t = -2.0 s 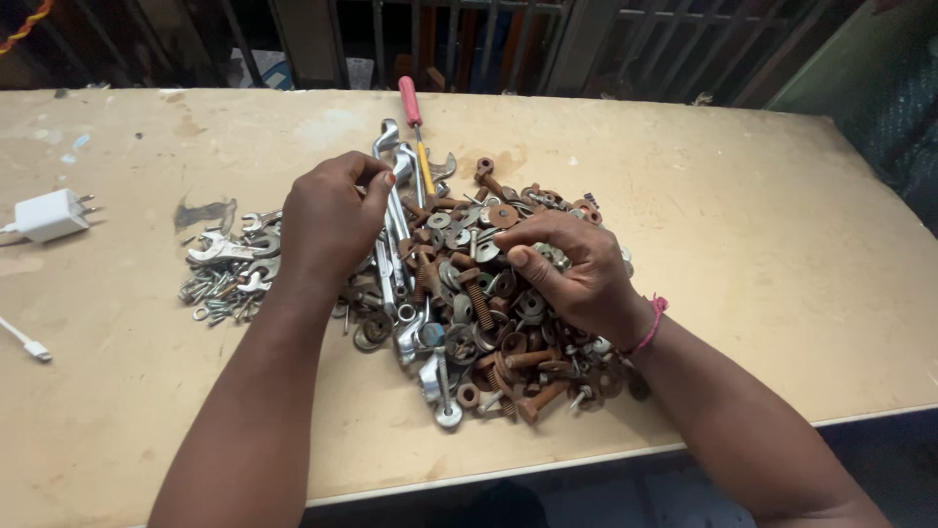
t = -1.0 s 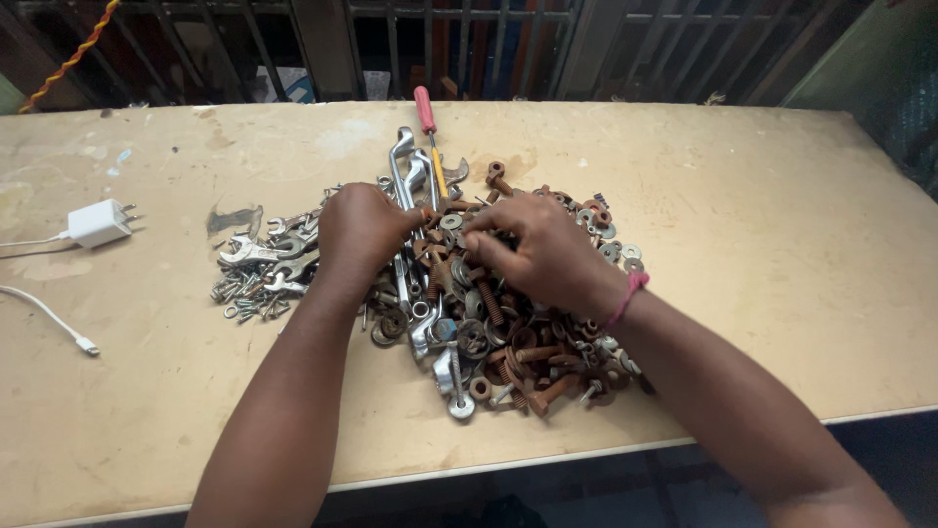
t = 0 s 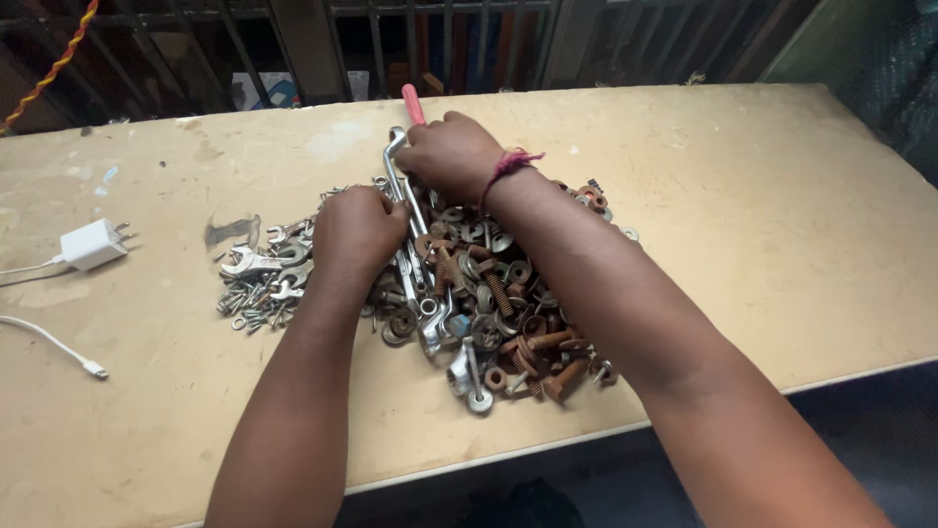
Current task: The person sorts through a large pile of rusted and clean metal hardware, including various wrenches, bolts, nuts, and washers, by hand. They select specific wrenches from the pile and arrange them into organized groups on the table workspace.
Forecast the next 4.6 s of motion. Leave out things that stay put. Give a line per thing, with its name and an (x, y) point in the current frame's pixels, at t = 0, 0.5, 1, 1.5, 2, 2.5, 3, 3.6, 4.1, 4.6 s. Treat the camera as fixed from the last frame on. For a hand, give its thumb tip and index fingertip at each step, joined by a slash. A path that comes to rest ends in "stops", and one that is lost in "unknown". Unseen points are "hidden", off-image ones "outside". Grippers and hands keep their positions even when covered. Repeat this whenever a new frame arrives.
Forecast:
large silver ring spanner: (431, 261) (433, 238) (408, 191) (397, 177) (378, 173) (360, 178) (316, 171) (421, 204) (534, 157) (725, 159)
left hand: (406, 212)/(393, 224) (414, 176)/(414, 207) (429, 177)/(417, 201) (417, 170)/(410, 175) (398, 163)/(386, 174) (374, 150)/(361, 165) (324, 142)/(320, 165) (432, 174)/(422, 189) (497, 200)/(484, 176) (507, 244)/(494, 233)
right hand: (420, 170)/(415, 169) (426, 137)/(421, 126) (399, 84)/(394, 76) (425, 191)/(411, 134) (436, 245)/(427, 210) (446, 256)/(439, 240) (463, 243)/(452, 231) (482, 263)/(467, 280) (551, 213)/(532, 217) (737, 213)/(729, 219)

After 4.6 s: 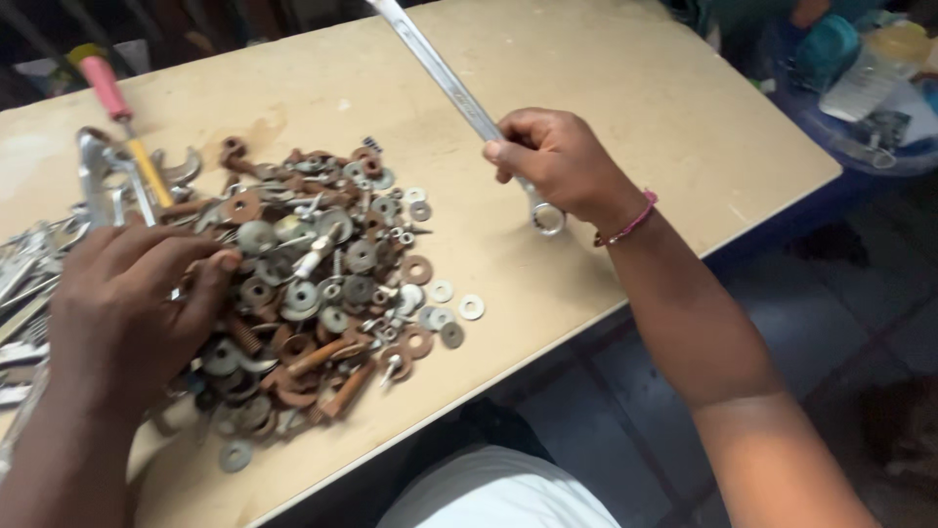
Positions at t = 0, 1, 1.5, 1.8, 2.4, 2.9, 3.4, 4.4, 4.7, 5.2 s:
large silver ring spanner: (456, 92) (661, 67) (657, 75) (654, 74) (648, 71) (644, 63) (647, 61) (637, 65) (639, 66) (653, 63)
left hand: (227, 260)/(208, 251) (267, 255)/(251, 265) unknown
right hand: (492, 150)/(494, 156) (674, 99)/(680, 99) (670, 102)/(678, 98) (662, 97)/(669, 90) (663, 104)/(659, 87) (672, 90)/(669, 77) (681, 100)/(678, 95) (672, 98)/(675, 98) (685, 80)/(681, 95) (682, 93)/(685, 97)

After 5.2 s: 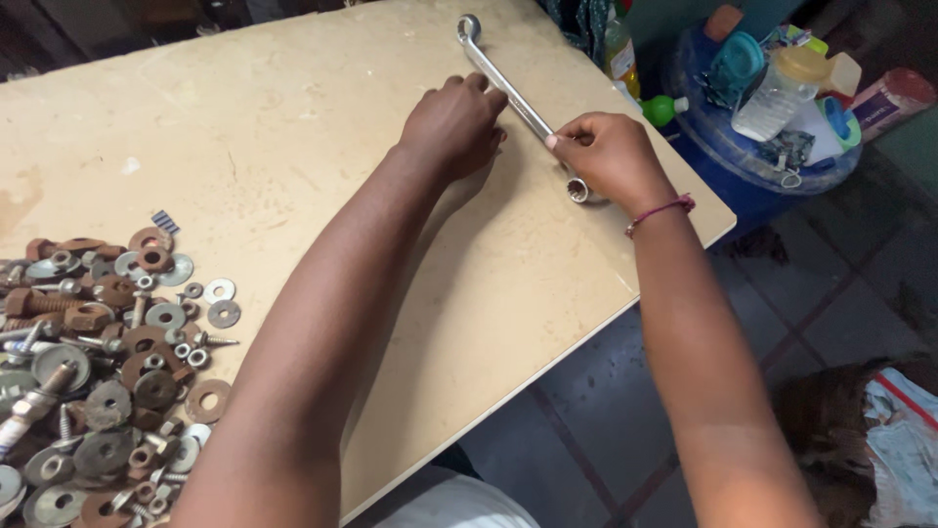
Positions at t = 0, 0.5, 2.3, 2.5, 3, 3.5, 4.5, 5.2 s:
large silver ring spanner: (520, 107) (528, 106) (527, 140) (533, 136) (502, 106) stops
left hand: (499, 138)/(490, 111) (480, 157)/(470, 138) (483, 162)/(478, 142) (494, 157)/(495, 144) (362, 188)/(345, 183) outside outside outside
right hand: (552, 144)/(559, 146) (550, 146)/(554, 150) (562, 175)/(562, 144) (563, 178)/(568, 149) (494, 187)/(495, 146) (147, 412)/(140, 356) outside outside

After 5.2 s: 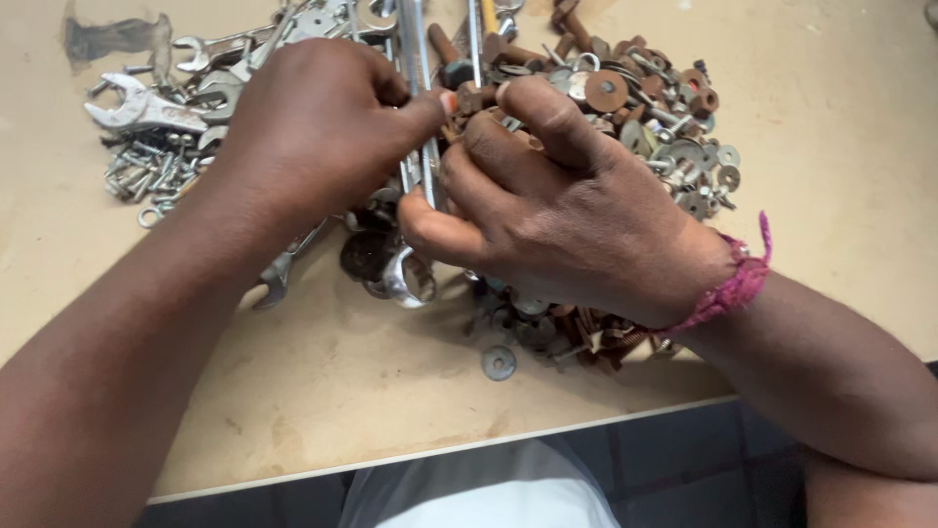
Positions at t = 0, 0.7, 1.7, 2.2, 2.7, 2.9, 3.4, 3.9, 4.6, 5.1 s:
large silver ring spanner: outside outside outside outside outside outside (934, 145) outside outside outside
large silver ring spanner: (419, 95) (472, 91) outside outside (919, 142) (898, 149) (919, 145) (936, 131) outside outside
left hand: (446, 106)/(401, 118) (500, 57)/(479, 79) outside outside (916, 111)/(916, 107) (935, 137)/(911, 137) outside/(935, 136) outside (905, 157)/(923, 128) (401, 34)/(367, 28)
right hand: (464, 177)/(444, 189) (563, 250)/(496, 225) outside outside outside outside outside outside outside (771, 177)/(773, 150)

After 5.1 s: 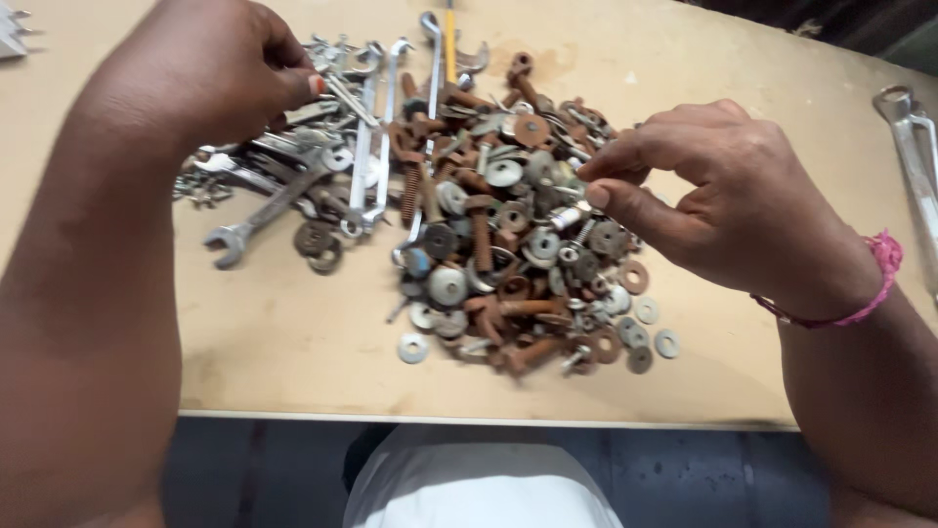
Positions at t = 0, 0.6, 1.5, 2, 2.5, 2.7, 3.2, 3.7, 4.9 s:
small thin ring spanner: (387, 132) (387, 132) (375, 135) (410, 122) (498, 31) (521, 65) (611, 116) (724, 157) (793, 160)
left hand: (323, 88)/(305, 85) (220, 178)/(210, 168) (296, 230)/(295, 190) (329, 175)/(326, 154) (356, 113)/(342, 73) (404, 124)/(404, 80) (527, 149)/(525, 127) (773, 121)/(778, 87) (821, 117)/(815, 108)
right hand: (589, 199)/(597, 178) (394, 198)/(389, 177) (359, 204)/(338, 193) (390, 117)/(354, 103) outside outside/(651, 10) (754, 98)/(745, 76) (803, 243)/(807, 234) (846, 218)/(869, 202)

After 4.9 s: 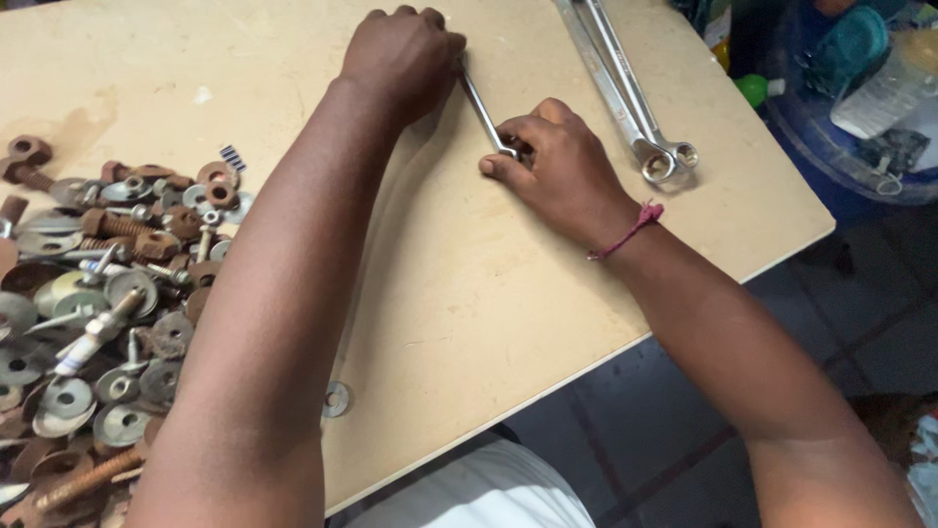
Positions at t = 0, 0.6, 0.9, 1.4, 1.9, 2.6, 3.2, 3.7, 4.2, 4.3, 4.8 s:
small thin ring spanner: (478, 106) (471, 94) (430, 108) (430, 108) (430, 108) (430, 108) (430, 108) (430, 108) (430, 108) (430, 108) hidden
small flat ring spanner: outside outside outside outside outside outside outside outside (236, 184) (323, 138) (458, 82)
left hand: (451, 64)/(446, 55) (246, 93)/(287, 90) outside outside outside outside outside outside (217, 260)/(210, 249) (283, 207)/(270, 200) (418, 141)/(411, 122)
right hand: (487, 168)/(507, 139) (499, 161)/(505, 140) (329, 244)/(343, 227) outside outside outside outside outside (246, 212)/(259, 212) (324, 163)/(339, 167) (468, 103)/(483, 100)

